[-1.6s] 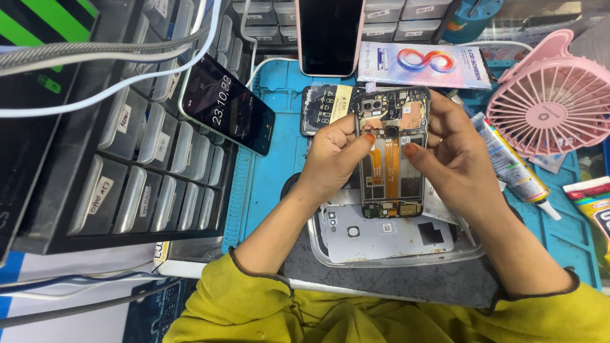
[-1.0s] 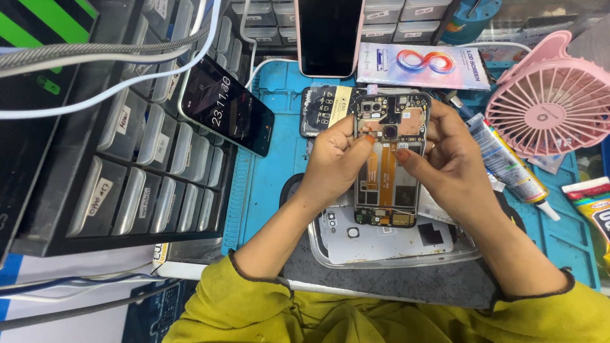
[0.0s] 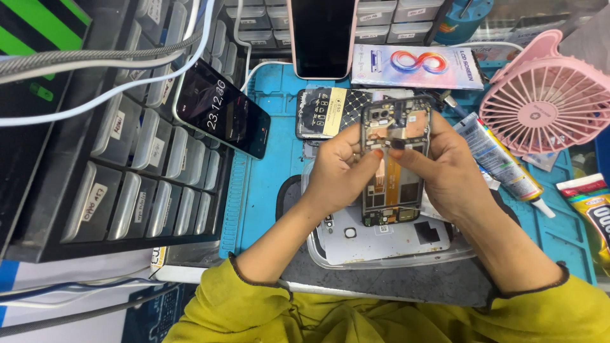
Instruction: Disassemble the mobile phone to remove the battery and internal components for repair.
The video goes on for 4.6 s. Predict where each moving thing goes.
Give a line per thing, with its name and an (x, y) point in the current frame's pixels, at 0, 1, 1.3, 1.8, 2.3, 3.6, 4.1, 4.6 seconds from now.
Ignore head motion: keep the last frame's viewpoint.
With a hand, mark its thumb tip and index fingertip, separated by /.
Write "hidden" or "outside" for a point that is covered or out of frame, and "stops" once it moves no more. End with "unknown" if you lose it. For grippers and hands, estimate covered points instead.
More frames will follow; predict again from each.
opened phone chassis with orange flex cables: (395, 162) (381, 153) (369, 135) (375, 111) (376, 106) (380, 114) (399, 130) (406, 139)
left hand: (381, 149)/(393, 130) (364, 137)/(370, 118) (360, 143)/(351, 100) (371, 159)/(362, 107) (373, 158)/(368, 113) (383, 171)/(373, 125) (386, 186)/(387, 136) (387, 194)/(392, 136)
right hand: (392, 151)/(398, 124) (408, 143)/(393, 123) (395, 177)/(379, 125) (403, 162)/(390, 101) (398, 162)/(392, 99) (413, 140)/(393, 125) (429, 134)/(425, 162) (441, 132)/(426, 164)

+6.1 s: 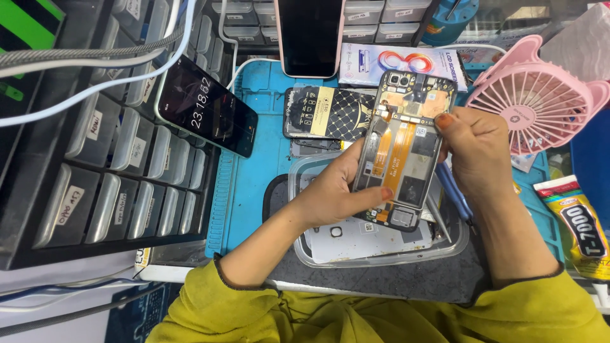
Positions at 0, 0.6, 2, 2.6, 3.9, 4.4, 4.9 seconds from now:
opened phone chassis with orange flex cables: (404, 150) (405, 141) (419, 159) (365, 103) (324, 90) (370, 104) (384, 121)
white phone battery with yellow edges: (429, 205) (429, 205) (429, 205) (429, 205) (432, 160) (400, 143) (391, 144)
left hand: (392, 191)/(397, 149) (391, 182)/(395, 145) (389, 203)/(411, 166) (360, 151)/(365, 124) (332, 134)/(317, 90) (369, 158)/(366, 117) (375, 175)/(383, 130)
right hand: (439, 118)/(444, 153) (457, 121)/(448, 142) (469, 111)/(459, 118) (486, 89)/(482, 86) (454, 142)/(442, 148) (425, 135)/(420, 120) (414, 134)/(413, 127)

